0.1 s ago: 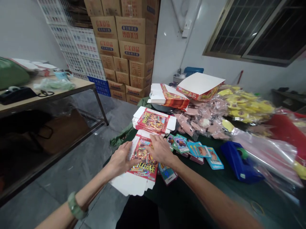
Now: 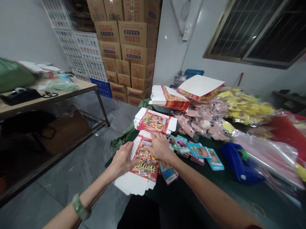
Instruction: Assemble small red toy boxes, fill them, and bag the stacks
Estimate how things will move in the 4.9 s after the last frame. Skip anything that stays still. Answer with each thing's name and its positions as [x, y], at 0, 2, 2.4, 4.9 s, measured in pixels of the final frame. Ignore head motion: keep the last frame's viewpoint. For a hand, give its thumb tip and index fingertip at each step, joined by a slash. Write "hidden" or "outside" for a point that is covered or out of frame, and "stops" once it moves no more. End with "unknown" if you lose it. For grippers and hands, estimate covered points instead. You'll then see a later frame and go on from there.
small red toy box: [143, 162] [156, 141] [147, 159] outside
white and red display carton: [201, 88] outside hidden hidden
right hand: [144, 145]/[151, 138] outside outside [271, 228]/[278, 223]

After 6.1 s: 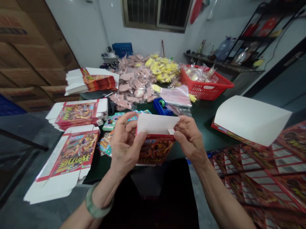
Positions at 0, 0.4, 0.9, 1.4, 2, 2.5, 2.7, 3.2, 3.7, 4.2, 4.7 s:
small red toy box: [155, 143] [147, 136] [148, 138] [147, 139] [146, 137] stops
blue tape dispenser: [163, 107] [163, 107] [163, 107] [163, 107] [163, 107] [163, 107] [163, 107] [160, 105] [165, 113] [173, 102] [192, 107]
left hand: [145, 133]/[136, 117] [137, 125]/[135, 124] [143, 131]/[144, 127] [143, 132]/[145, 133] [144, 136]/[144, 130] [143, 138]/[143, 132] stops
right hand: [175, 132]/[175, 122] [162, 126]/[160, 125] [161, 132]/[157, 126] [162, 134]/[155, 130] [175, 125]/[179, 113] [184, 120]/[181, 120] [188, 118]/[189, 119] [163, 113]/[169, 102] [164, 119]/[172, 112] [177, 108]/[189, 100] [195, 112]/[207, 104]

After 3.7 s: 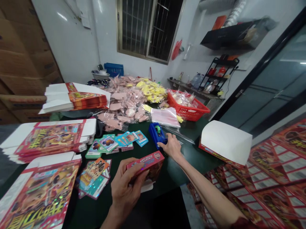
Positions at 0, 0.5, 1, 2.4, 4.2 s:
blue tape dispenser: [158, 135] [167, 125] [185, 130] [156, 149] [173, 136]
right hand: [158, 142]/[166, 135] [171, 132]/[181, 124] [187, 136]/[196, 128] [160, 163]/[169, 146] [181, 129]/[181, 130]

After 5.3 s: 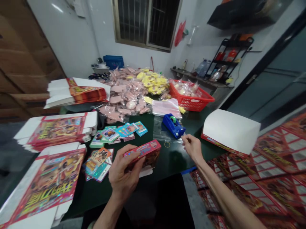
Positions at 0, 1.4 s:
small red toy box: [144, 156] [134, 154]
right hand: [179, 136]/[179, 139] [156, 159]/[164, 144]

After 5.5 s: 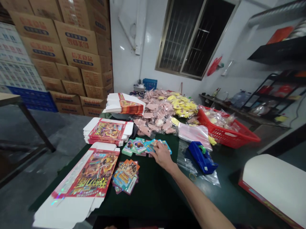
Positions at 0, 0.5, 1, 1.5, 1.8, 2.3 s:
bagged pink toy: hidden [144, 129] [158, 121] [169, 168] [172, 185] [167, 189]
right hand: [151, 152]/[152, 148] [148, 134]/[148, 132] [159, 126]/[158, 123] [183, 167]/[175, 166] [186, 184]/[179, 181] [189, 205]/[175, 174]

